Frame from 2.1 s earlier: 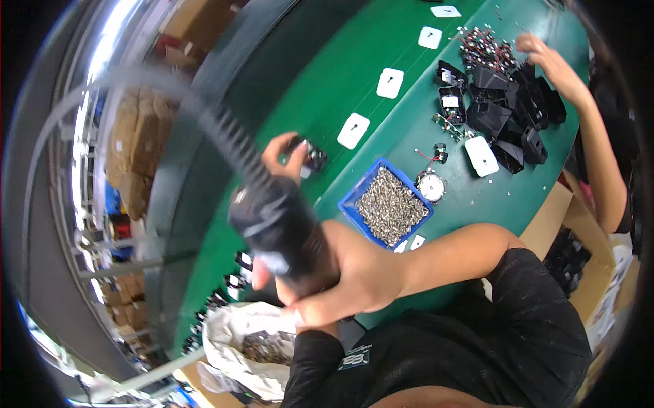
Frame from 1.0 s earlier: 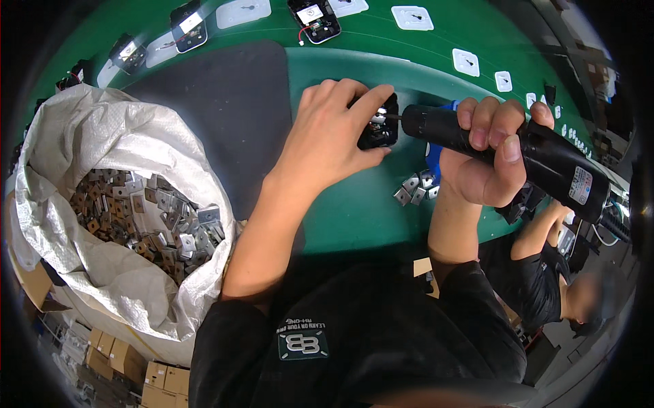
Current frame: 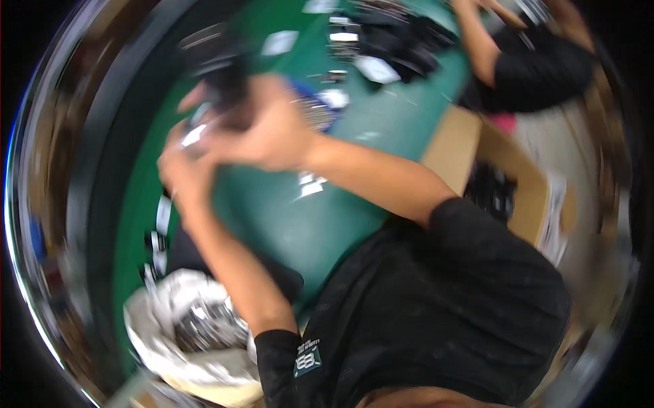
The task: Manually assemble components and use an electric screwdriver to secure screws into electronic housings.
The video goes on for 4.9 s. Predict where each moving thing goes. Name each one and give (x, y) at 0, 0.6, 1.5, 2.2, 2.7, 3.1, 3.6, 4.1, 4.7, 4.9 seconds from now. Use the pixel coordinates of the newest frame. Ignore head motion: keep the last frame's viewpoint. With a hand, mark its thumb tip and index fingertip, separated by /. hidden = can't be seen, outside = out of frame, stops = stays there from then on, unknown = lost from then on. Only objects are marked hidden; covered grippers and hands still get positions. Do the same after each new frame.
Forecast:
black electric screwdriver: (225, 82) (251, 184) (316, 230) stops
bunch of clear plastic bags: hidden hidden hidden (455, 178) (456, 194) (456, 206) (456, 219) (453, 217) (457, 217) (458, 220)
left hand: (212, 143)/(186, 124) (72, 197)/(110, 114) (176, 270)/(186, 283) (500, 337)/(544, 284) (456, 345)/(434, 366) (507, 288)/(492, 291) (421, 285)/(419, 274) (383, 184)/(385, 180) (378, 182)/(380, 176) (379, 182)/(379, 177)
right hand: (202, 152)/(203, 114) (285, 247)/(280, 205) (448, 211)/(446, 205) (466, 178)/(462, 178) (453, 219)/(452, 218) (456, 224)/(456, 224) (462, 221)/(463, 222) (455, 227)/(456, 228) (463, 214)/(461, 210) (460, 217)/(453, 211)

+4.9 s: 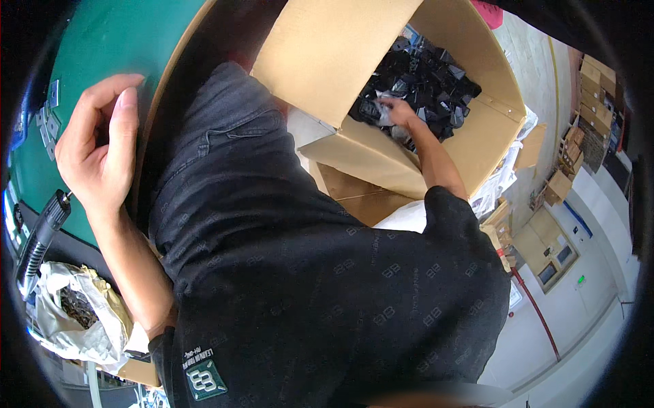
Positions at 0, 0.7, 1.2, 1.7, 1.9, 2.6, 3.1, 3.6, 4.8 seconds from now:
bunch of clear plastic bags: (383, 112) (372, 115) (387, 115) (391, 109) (392, 106) (389, 94) (394, 88) (394, 107) (417, 64)
right hand: (385, 109)/(378, 99) (377, 102)/(375, 103) (391, 96)/(390, 96) (393, 93)/(388, 89) (395, 91)/(391, 87) (401, 82)/(401, 79) (402, 70)/(402, 65) (397, 91)/(398, 90) (422, 43)/(422, 42)

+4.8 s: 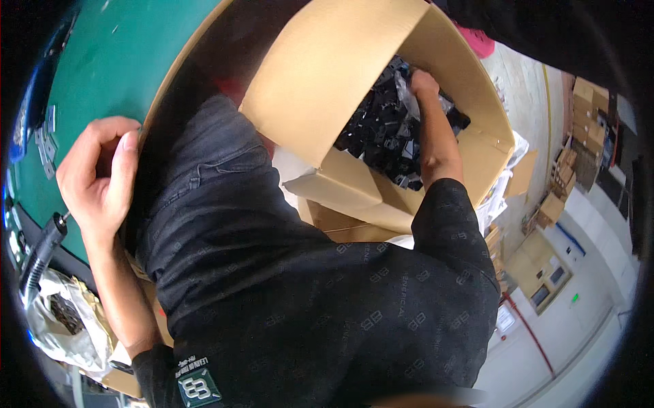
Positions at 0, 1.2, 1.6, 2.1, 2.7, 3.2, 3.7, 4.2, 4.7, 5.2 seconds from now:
bunch of clear plastic bags: (408, 95) (363, 254) (269, 234) (273, 230) (268, 210) (268, 207) (265, 208) (264, 204) (270, 200) (268, 199)
bunch of clear plastic bags: hidden hidden hidden hidden hidden hidden (370, 145) (398, 140) (396, 137) (400, 142)
left hand: (124, 133)/(125, 128) (349, 253)/(411, 161) (253, 230)/(298, 225) (273, 244)/(269, 233) (261, 216)/(276, 202) (260, 212)/(275, 196) (261, 211)/(274, 196) (262, 209)/(272, 195) (270, 205)/(277, 191) (283, 203)/(284, 190)
right hand: (414, 74)/(414, 72) (340, 216)/(353, 210) (413, 125)/(407, 119) (386, 155)/(391, 153) (383, 154)/(385, 151) (389, 153)/(389, 151) (385, 148)/(391, 143) (412, 132)/(417, 138) (403, 120)/(405, 113) (404, 120)/(406, 120)

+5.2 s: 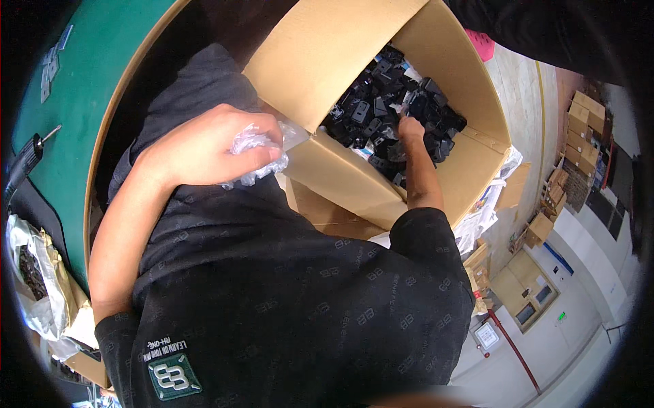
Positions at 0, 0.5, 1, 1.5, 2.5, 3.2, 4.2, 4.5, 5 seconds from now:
bunch of clear plastic bags: (257, 153) (257, 156) (236, 154) (145, 120) (144, 133) (250, 132) (228, 116) (185, 95) (182, 91)
bunch of clear plastic bags: (394, 143) (395, 137) (448, 101) (409, 117) (410, 112) (409, 104) (255, 134) hidden hidden
left hand: (273, 157)/(275, 147) (274, 161)/(271, 151) (246, 159)/(252, 152) (156, 106)/(166, 97) (154, 121)/(164, 111) (250, 139)/(280, 89) (237, 132)/(281, 77) (186, 97)/(205, 79) (179, 96)/(181, 92)
right hand: (401, 121)/(402, 122) (406, 123)/(408, 126) (476, 106)/(472, 102) (422, 95)/(421, 93) (423, 96)/(424, 100) (437, 94)/(432, 94) (296, 120)/(294, 95) (407, 145)/(411, 147) (392, 162)/(389, 155)

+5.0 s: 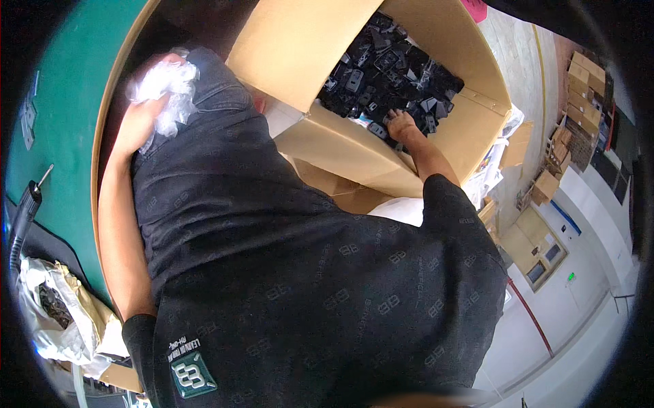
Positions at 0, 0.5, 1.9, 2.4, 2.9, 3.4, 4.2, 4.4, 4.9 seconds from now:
bunch of clear plastic bags: (167, 92) (166, 87) (165, 87) (168, 81) (170, 80) (172, 81) (150, 77) (150, 71) (157, 66)
bunch of clear plastic bags: hidden hidden (411, 126) (413, 131) (411, 128) (413, 129) (412, 122) (418, 119) (410, 109)
left hand: (164, 98)/(166, 93) (165, 93)/(166, 88) (164, 91)/(166, 87) (166, 89)/(169, 76) (167, 85)/(171, 68) (165, 80)/(174, 58) (142, 87)/(145, 82) (142, 85)/(147, 82) (150, 73)/(152, 69)
right hand: (391, 127)/(387, 121) (393, 124)/(391, 125) (417, 92)/(412, 94) (408, 100)/(412, 90) (409, 96)/(411, 91) (414, 95)/(412, 91) (413, 95)/(409, 98) (417, 93)/(416, 92) (420, 86)/(420, 88)

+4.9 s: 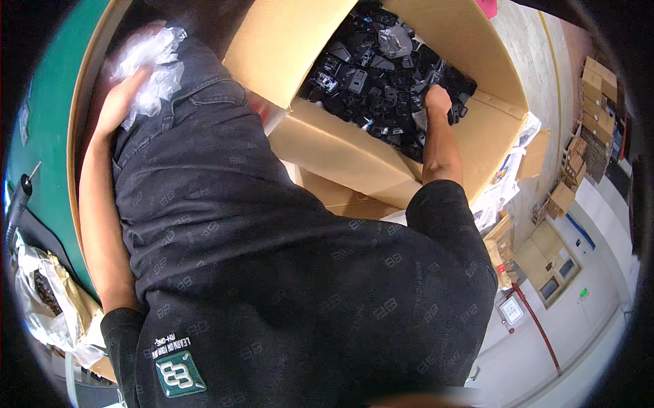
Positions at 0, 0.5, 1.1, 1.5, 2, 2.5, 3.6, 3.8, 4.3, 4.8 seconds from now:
bunch of clear plastic bags: (150, 69) (148, 78) (136, 95) (133, 101) (144, 90) (148, 93) (177, 87) (184, 121) (67, 155) (148, 94)
bunch of clear plastic bags: (421, 114) (432, 99) (433, 97) (438, 87) (422, 105) (425, 69) (420, 59) (436, 70) (105, 222) (156, 171)
left hand: (141, 76)/(147, 73) (142, 78)/(149, 76) (129, 98)/(140, 97) (124, 107)/(136, 105) (141, 92)/(149, 95) (139, 103)/(138, 97) (174, 107)/(182, 58) (181, 141)/(196, 79) (105, 212)/(122, 89) (173, 106)/(186, 68)
right hand: (431, 89)/(431, 91) (441, 67)/(442, 71) (445, 68)/(446, 77) (459, 74)/(460, 71) (428, 87)/(430, 88) (437, 54)/(438, 60) (430, 42)/(430, 42) (464, 60)/(465, 53) (90, 164)/(65, 135) (153, 175)/(108, 121)

